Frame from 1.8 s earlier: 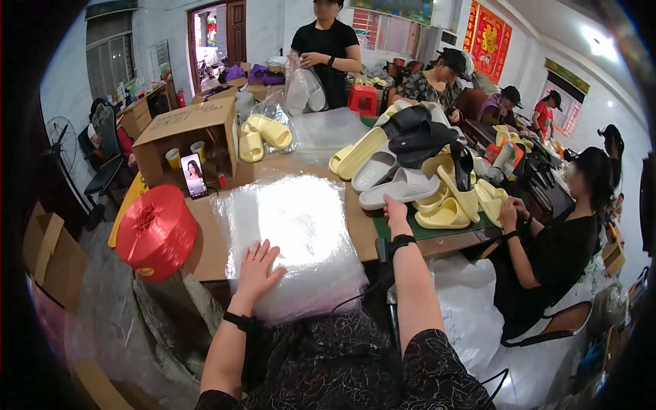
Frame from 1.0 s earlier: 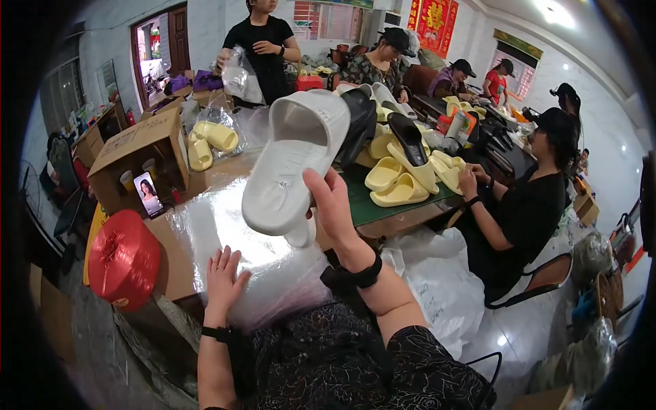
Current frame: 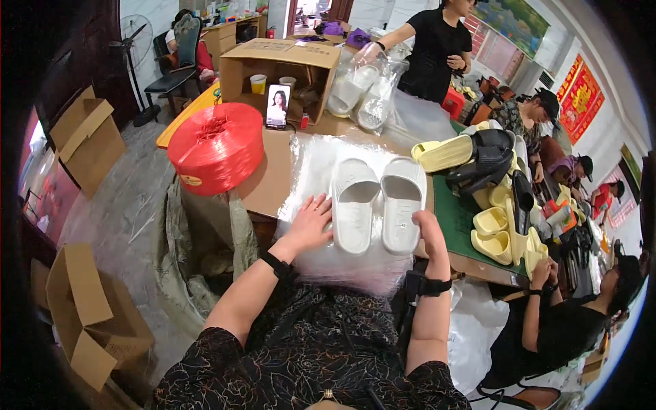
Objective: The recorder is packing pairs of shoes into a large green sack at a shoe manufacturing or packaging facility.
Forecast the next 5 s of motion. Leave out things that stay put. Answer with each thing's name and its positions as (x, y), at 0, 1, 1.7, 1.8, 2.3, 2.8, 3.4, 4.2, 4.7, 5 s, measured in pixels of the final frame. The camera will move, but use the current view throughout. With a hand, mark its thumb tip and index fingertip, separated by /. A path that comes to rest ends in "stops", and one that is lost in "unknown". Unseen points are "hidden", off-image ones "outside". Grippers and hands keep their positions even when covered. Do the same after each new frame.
pair of light grey slippers: (379, 205) (376, 201) (442, 225) (441, 230) (444, 245) (420, 252) (368, 276) (373, 237) (360, 177) (356, 182)
left hand: (334, 230)/(336, 206) (338, 234)/(338, 207) (352, 222)/(354, 189) (355, 227)/(356, 196) (344, 233)/(346, 222) (339, 209)/(341, 211) (337, 196)/(341, 198) (372, 238)/(384, 232) (357, 239)/(373, 236) (331, 234)/(343, 225)
right hand: (416, 214)/(409, 213) (375, 196)/(384, 197) (444, 234)/(443, 232) (449, 240)/(447, 237) (449, 257)/(450, 251) (426, 270)/(433, 257) (383, 292)/(390, 284) (376, 248)/(384, 239) (358, 183)/(366, 186) (345, 203)/(367, 184)

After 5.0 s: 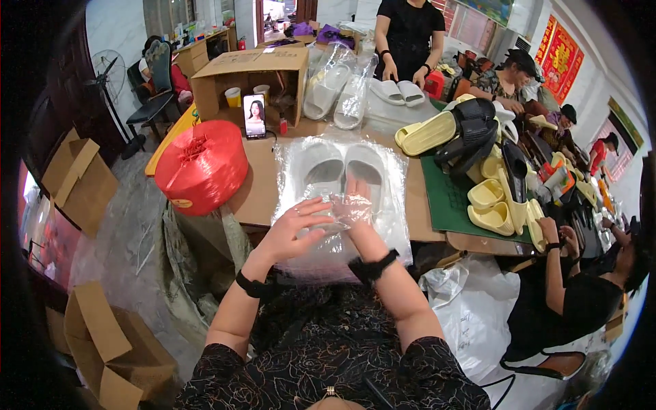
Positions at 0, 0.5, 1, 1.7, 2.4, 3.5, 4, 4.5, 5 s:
pair of light grey slippers: (341, 176) (343, 187) (343, 189) (347, 192) (343, 180) (227, 291) hidden hidden hidden
pair of yellow slippers: (534, 220) (534, 220) (534, 220) (534, 220) (534, 220) (534, 220) (534, 220) (534, 220) (503, 213)
clear plastic bag: (341, 193) (342, 198) (342, 194) (343, 191) (342, 180) (226, 289) hidden hidden hidden
left hand: (321, 232)/(332, 221) (284, 212)/(286, 225) (292, 234)/(296, 234) (312, 241)/(310, 235) (318, 223)/(325, 217) (233, 302)/(233, 305) (196, 262)/(199, 264) (317, 214)/(315, 194) (336, 221)/(334, 202)
right hand: (334, 199)/(353, 176) (420, 245)/(413, 253) (401, 226)/(397, 227) (401, 206)/(399, 207) (371, 227)/(392, 200) (383, 242)/(390, 220) (373, 244)/(380, 221) (370, 243)/(378, 223) (455, 208)/(473, 200)

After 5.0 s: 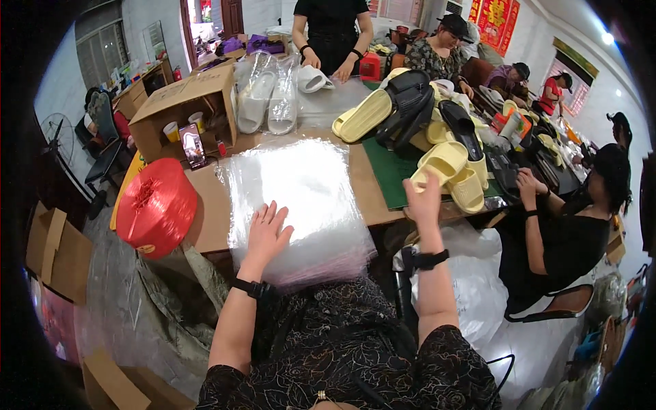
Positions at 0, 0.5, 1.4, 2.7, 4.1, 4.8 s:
pair of yellow slippers: (449, 175) (449, 178) (284, 194) (352, 178) (331, 254) (318, 220)
left hand: (291, 228)/(285, 209) (291, 229)/(284, 210) (292, 228)/(284, 211) (296, 229)/(288, 202) (283, 214)/(286, 210) (305, 234)/(315, 218)
right hand: (405, 183)/(422, 170) (442, 178)/(465, 170) (298, 182)/(298, 172) (360, 178)/(367, 184) (353, 256)/(352, 248) (325, 219)/(331, 216)

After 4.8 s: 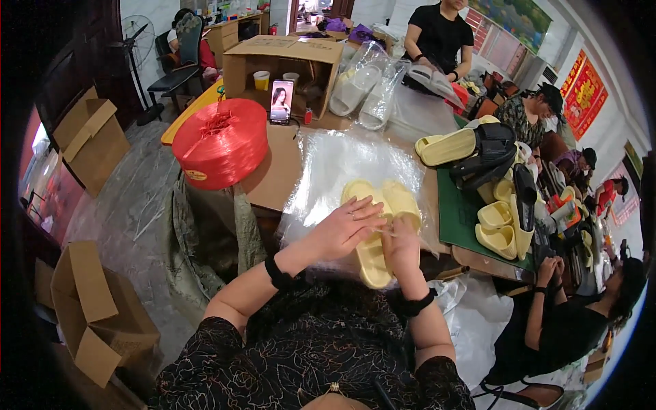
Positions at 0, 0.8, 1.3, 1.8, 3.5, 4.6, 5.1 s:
pair of yellow slippers: (379, 223) (363, 184) (362, 190) (358, 190) (356, 193) (170, 226) hidden
clear plastic bag: (361, 200) (355, 199) (357, 200) (355, 196) (356, 190) (170, 219) hidden
left hand: (370, 232)/(383, 221) (314, 235)/(318, 211) (313, 235)/(306, 237) (299, 227)/(302, 226) (325, 223)/(328, 217) (175, 257)/(176, 250) (243, 273)/(243, 272)
right hand: (385, 226)/(392, 225) (356, 236)/(368, 210) (412, 236)/(410, 240) (407, 240)/(405, 240) (397, 231)/(408, 216) (380, 239)/(391, 222) (376, 243)/(387, 226)

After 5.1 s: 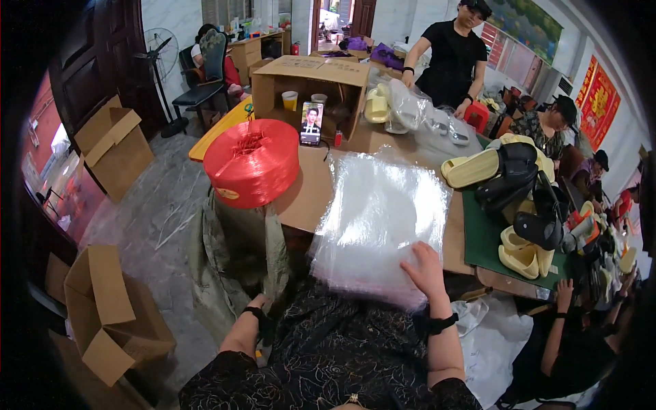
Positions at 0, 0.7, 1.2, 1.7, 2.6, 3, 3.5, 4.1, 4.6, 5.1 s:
pair of black slippers: (538, 229) (538, 229) (538, 229) (538, 229) (553, 226) (564, 184) (445, 186) (415, 218) (415, 220) (423, 222)
left hand: (268, 289)/(268, 288) (242, 254)/(238, 258) (364, 236)/(365, 217) (366, 243)/(366, 223) (370, 245)/(369, 223) (373, 244)/(371, 222) unknown
right hand: (404, 265)/(416, 248) (402, 264)/(413, 247) (402, 265)/(414, 248) (415, 256)/(425, 241) (537, 217)/(536, 224) (544, 204)/(549, 202) (483, 205)/(476, 209) (448, 242)/(447, 247) (412, 225)/(431, 213) (424, 220)/(434, 226)

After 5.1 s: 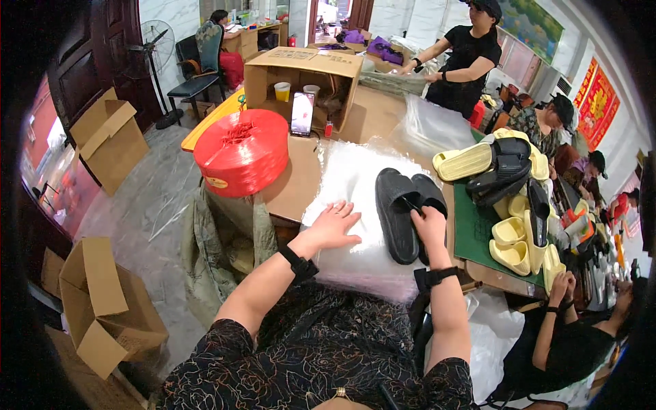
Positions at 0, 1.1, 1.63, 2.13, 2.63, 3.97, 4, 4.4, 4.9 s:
pair of black slippers: (410, 213) (467, 248) (460, 259) (401, 263) (390, 250) (381, 204) (381, 204) (382, 203) (386, 213)
left hand: (357, 240)/(357, 213) (372, 252)/(374, 226) (366, 216)/(373, 218) (368, 209)/(378, 213) (391, 246)/(400, 235) (327, 241)/(322, 247) (326, 242)/(322, 247) (319, 235)/(320, 234) (332, 250)/(328, 243)
right hand: (412, 211)/(422, 218) (472, 263)/(475, 267) (465, 274)/(470, 276) (411, 276)/(424, 278) (394, 252)/(402, 252) (442, 251)/(435, 260) (436, 252)/(430, 262) (432, 250)/(429, 248) (424, 244)/(428, 240)

